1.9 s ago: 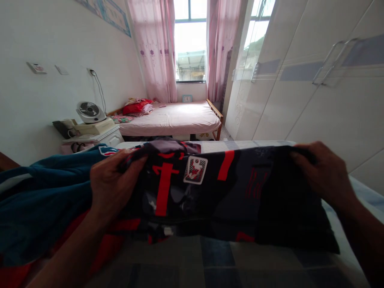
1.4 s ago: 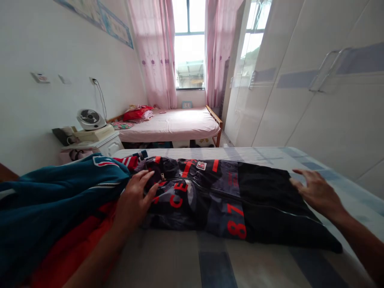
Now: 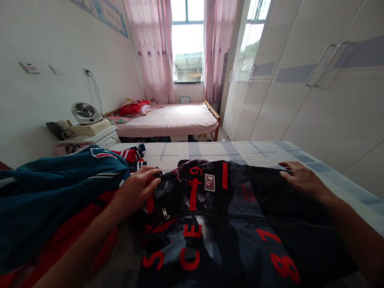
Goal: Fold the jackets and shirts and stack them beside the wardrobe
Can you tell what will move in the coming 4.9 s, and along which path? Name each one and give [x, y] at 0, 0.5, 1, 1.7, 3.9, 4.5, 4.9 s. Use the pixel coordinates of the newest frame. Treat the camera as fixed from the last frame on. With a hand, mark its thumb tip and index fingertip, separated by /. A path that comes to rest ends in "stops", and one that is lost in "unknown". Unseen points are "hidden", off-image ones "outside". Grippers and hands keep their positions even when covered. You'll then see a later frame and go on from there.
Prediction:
black and grey hooded jacket with red lettering: [231, 220] [240, 223] [234, 224] [222, 215] [222, 192] [214, 165] [208, 179]
left hand: [161, 179]/[162, 172] [197, 246]/[208, 237] [175, 186]/[183, 183] [127, 171]/[133, 172] [181, 139]/[180, 143] [155, 181]/[156, 182] [170, 183]/[170, 186]
right hand: [282, 171]/[278, 166] [222, 163]/[219, 155] [219, 163]/[214, 164] [212, 129]/[211, 123] [284, 145]/[284, 149] [290, 161]/[288, 160] [284, 172]/[280, 173]

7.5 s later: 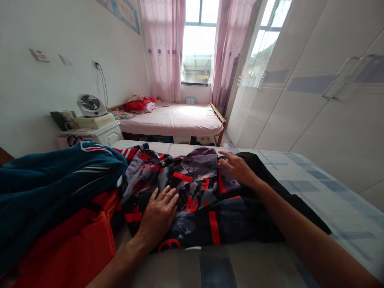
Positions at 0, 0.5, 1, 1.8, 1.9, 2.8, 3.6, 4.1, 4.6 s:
black and grey hooded jacket with red lettering: [204, 200] [195, 190] [198, 193] [196, 187] [194, 185] [207, 197] [209, 200] [215, 201] [206, 197]
left hand: [175, 205]/[181, 196] [189, 227]/[197, 211] [189, 225]/[196, 211] unknown
right hand: [220, 160]/[216, 152] [203, 153]/[202, 146] [210, 143]/[209, 143] [206, 147]/[204, 145] [214, 135]/[215, 130] unknown

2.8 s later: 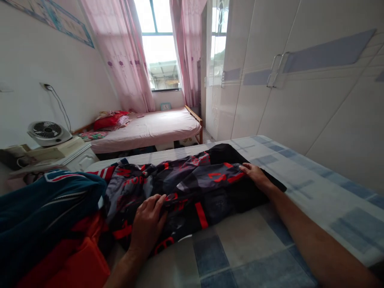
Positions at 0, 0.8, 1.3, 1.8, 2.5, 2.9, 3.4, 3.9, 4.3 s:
black and grey hooded jacket with red lettering: [192, 192] [193, 194] [198, 193] [193, 193] [195, 193] [196, 192] [194, 191] [198, 199] [196, 201]
left hand: [164, 209]/[166, 198] [160, 219]/[165, 219] [187, 214]/[192, 200] [189, 224]/[190, 203] [163, 168]/[160, 168] [156, 162]/[155, 166] [152, 164]/[154, 160] [150, 198]/[158, 196] [152, 199]/[159, 196]

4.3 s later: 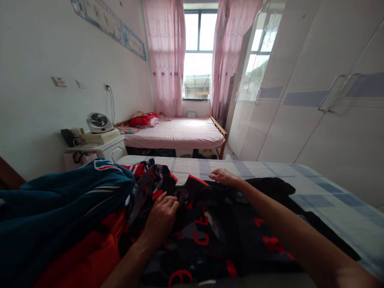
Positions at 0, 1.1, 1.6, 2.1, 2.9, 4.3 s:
left hand: [173, 210]/[180, 209] [175, 212]/[185, 204] [170, 201]/[180, 192] [167, 185]/[170, 183] [173, 229]/[198, 216] [193, 205]/[191, 194]
right hand: [210, 177]/[214, 182] [240, 187]/[239, 194] [280, 215]/[269, 211] [285, 193]/[276, 190] [245, 214]/[229, 186] [249, 220]/[248, 216]

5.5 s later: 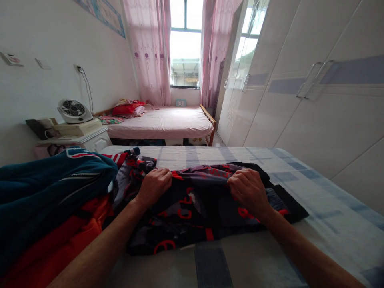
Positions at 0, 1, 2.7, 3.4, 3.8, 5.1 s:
black and grey hooded jacket with red lettering: [204, 204] [205, 204] [205, 202] [219, 203] [218, 208] [216, 206]
left hand: [171, 180]/[171, 182] [198, 188]/[202, 181] [126, 157]/[126, 158] [208, 237]/[215, 225] [165, 222]/[165, 201] [197, 197]/[194, 206]
right hand: [230, 185]/[227, 187] [229, 173]/[228, 164] [245, 183]/[244, 176] [223, 175]/[216, 170] [207, 181]/[198, 175] [207, 179]/[203, 173]

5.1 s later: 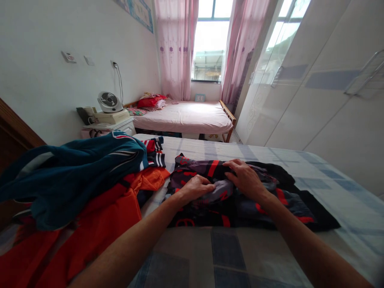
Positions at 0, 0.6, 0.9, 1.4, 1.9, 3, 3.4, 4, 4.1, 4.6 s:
black and grey hooded jacket with red lettering: [234, 198] [238, 198] [238, 197] [239, 198] [240, 198] [230, 199] [229, 197] [266, 194] [279, 195] [276, 201]
left hand: [217, 186]/[212, 195] [223, 178]/[227, 183] [217, 165]/[223, 167] [198, 155]/[213, 158] [209, 156]/[225, 174] [181, 183]/[178, 190] [181, 184]/[181, 181] [260, 154]/[266, 154] [305, 159]/[308, 160] [245, 162]/[231, 157]
right hand: [227, 172]/[223, 166] [229, 162]/[230, 169] [236, 158]/[229, 166] [233, 165]/[224, 169] [236, 168]/[236, 174] [208, 180]/[209, 168] [217, 192]/[215, 176] [271, 176]/[256, 176] [305, 182]/[293, 179] [335, 198]/[319, 196]

